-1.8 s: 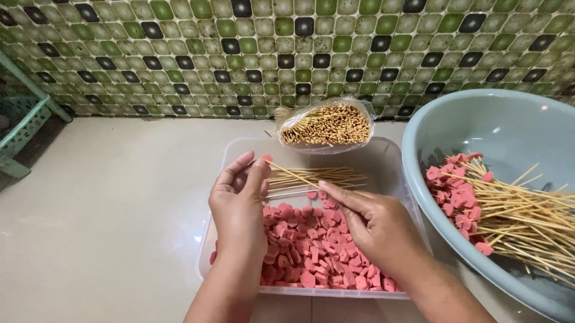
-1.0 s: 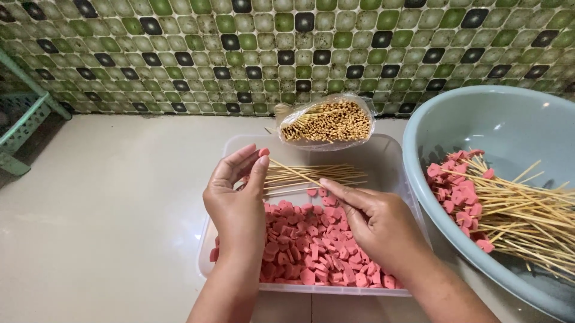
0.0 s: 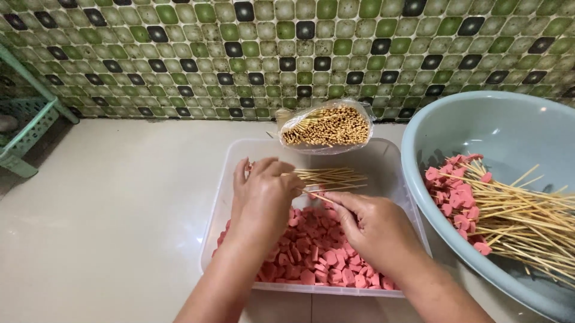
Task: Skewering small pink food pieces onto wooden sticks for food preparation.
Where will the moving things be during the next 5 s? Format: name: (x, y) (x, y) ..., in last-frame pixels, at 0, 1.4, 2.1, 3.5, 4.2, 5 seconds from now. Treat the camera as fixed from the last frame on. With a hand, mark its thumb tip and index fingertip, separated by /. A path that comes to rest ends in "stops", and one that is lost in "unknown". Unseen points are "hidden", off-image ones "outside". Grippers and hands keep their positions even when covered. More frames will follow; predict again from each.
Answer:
thin wooden skewer: hidden hidden (323, 171) (345, 177) (346, 179) (308, 193)
left hand: (292, 192)/(300, 187) (302, 143)/(307, 137) (355, 199)/(363, 199) (355, 271)/(361, 269) (359, 275)/(369, 272) (281, 182)/(283, 167)
right hand: (343, 214)/(325, 195) (354, 212)/(343, 198) (370, 178)/(352, 168) (354, 197)/(342, 183) (354, 197)/(342, 184) (339, 221)/(313, 191)

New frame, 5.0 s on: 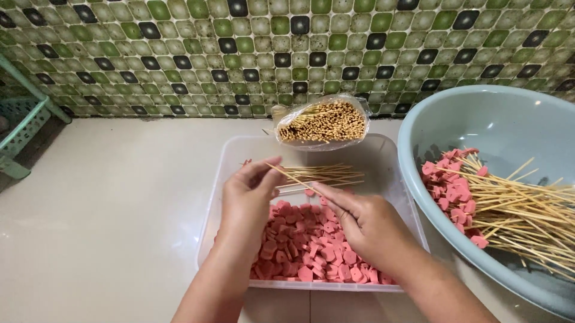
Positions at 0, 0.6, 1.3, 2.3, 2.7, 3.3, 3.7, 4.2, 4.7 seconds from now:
left hand: (277, 174)/(280, 160) (263, 167)/(263, 156) (257, 161)/(256, 152) (268, 169)/(262, 155) (270, 168)/(267, 155) (299, 175)/(285, 140) (292, 187)/(292, 180) (273, 176)/(269, 177) (273, 169)/(269, 170)
right hand: (337, 213)/(310, 183) (339, 215)/(310, 188) (339, 215)/(310, 188) (333, 211)/(311, 187) (335, 210)/(313, 187) (334, 210)/(316, 190) (336, 206)/(320, 193) (336, 197)/(326, 185) (337, 193)/(330, 186)

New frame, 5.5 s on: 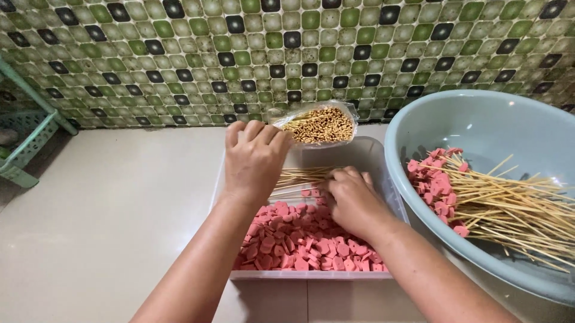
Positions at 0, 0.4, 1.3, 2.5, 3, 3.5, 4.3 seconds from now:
thin wooden skewer: hidden hidden (323, 175) (318, 168) (317, 172) (310, 183) (310, 189)
left hand: (289, 135)/(285, 139) (286, 131)/(290, 134) (367, 215)/(353, 220) (310, 214)/(304, 200) (303, 210)/(306, 196) (301, 216)/(310, 191) (315, 210)/(310, 200)
right hand: (332, 197)/(330, 196) (334, 201)/(328, 194) (331, 167)/(320, 161) (336, 181)/(324, 177) (341, 192)/(326, 187) (340, 198)/(322, 198) (338, 206)/(330, 207)

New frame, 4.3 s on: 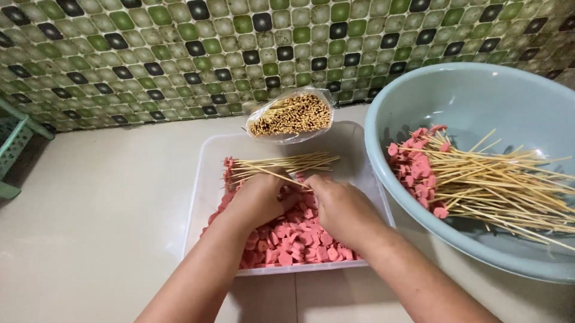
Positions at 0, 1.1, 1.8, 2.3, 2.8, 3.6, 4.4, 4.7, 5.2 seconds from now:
left hand: (298, 202)/(294, 191) (289, 194)/(282, 196) (299, 209)/(294, 203) (295, 209)/(300, 204) (265, 166)/(266, 152) (254, 164)/(253, 152) (256, 164)/(254, 153) stops
right hand: (320, 197)/(313, 198) (335, 196)/(318, 187) (331, 198)/(314, 192) (332, 195)/(316, 190) (338, 196)/(309, 181) stops

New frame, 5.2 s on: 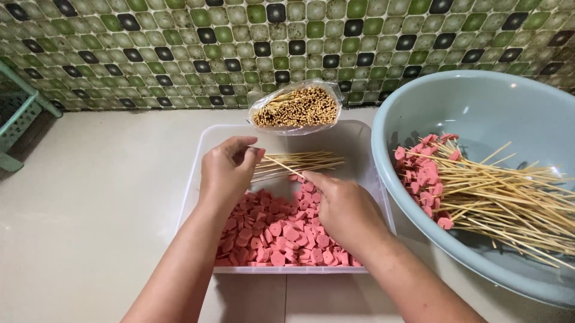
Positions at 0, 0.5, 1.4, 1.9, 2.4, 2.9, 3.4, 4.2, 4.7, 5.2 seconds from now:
thin wooden skewer: hidden hidden hidden hidden hidden hidden hidden (303, 137) (309, 157) (310, 151)
left hand: (253, 154)/(258, 144) (254, 162)/(266, 150) (248, 161)/(252, 153) (259, 155)/(257, 160) (296, 130)/(289, 133) (281, 120)/(279, 128) (284, 122)/(283, 125) (325, 146)/(333, 163) (348, 195)/(343, 212) (287, 192)/(287, 189)
right hand: (332, 196)/(304, 178) (332, 194)/(304, 177) (321, 191)/(312, 164) (319, 191)/(311, 171) (312, 190)/(310, 175) (324, 203)/(320, 196) (319, 199)/(314, 195) (342, 165)/(317, 155) (324, 168)/(317, 167) (328, 180)/(321, 179)

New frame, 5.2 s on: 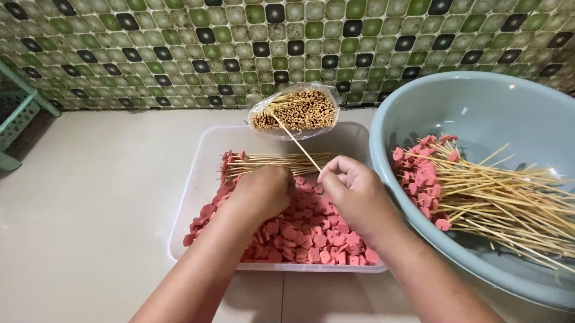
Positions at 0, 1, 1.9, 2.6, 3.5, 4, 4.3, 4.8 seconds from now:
thin wooden skewer: (305, 153) (286, 153) (287, 151) (291, 147) (301, 132) (299, 134) (297, 138) (284, 156)
left hand: (283, 194)/(283, 191) (323, 201)/(326, 197) (278, 221)/(285, 217) (276, 235)/(282, 231) (322, 227)/(330, 223) (317, 239)/(324, 212) (318, 222)/(320, 197) (305, 205)/(305, 177)
right hand: (324, 182)/(316, 182) (312, 183)/(307, 187) (314, 181)/(310, 184) (316, 176)/(310, 181) (326, 173)/(319, 175) (323, 174)/(317, 178) (329, 169)/(314, 160) (313, 172)/(299, 174)

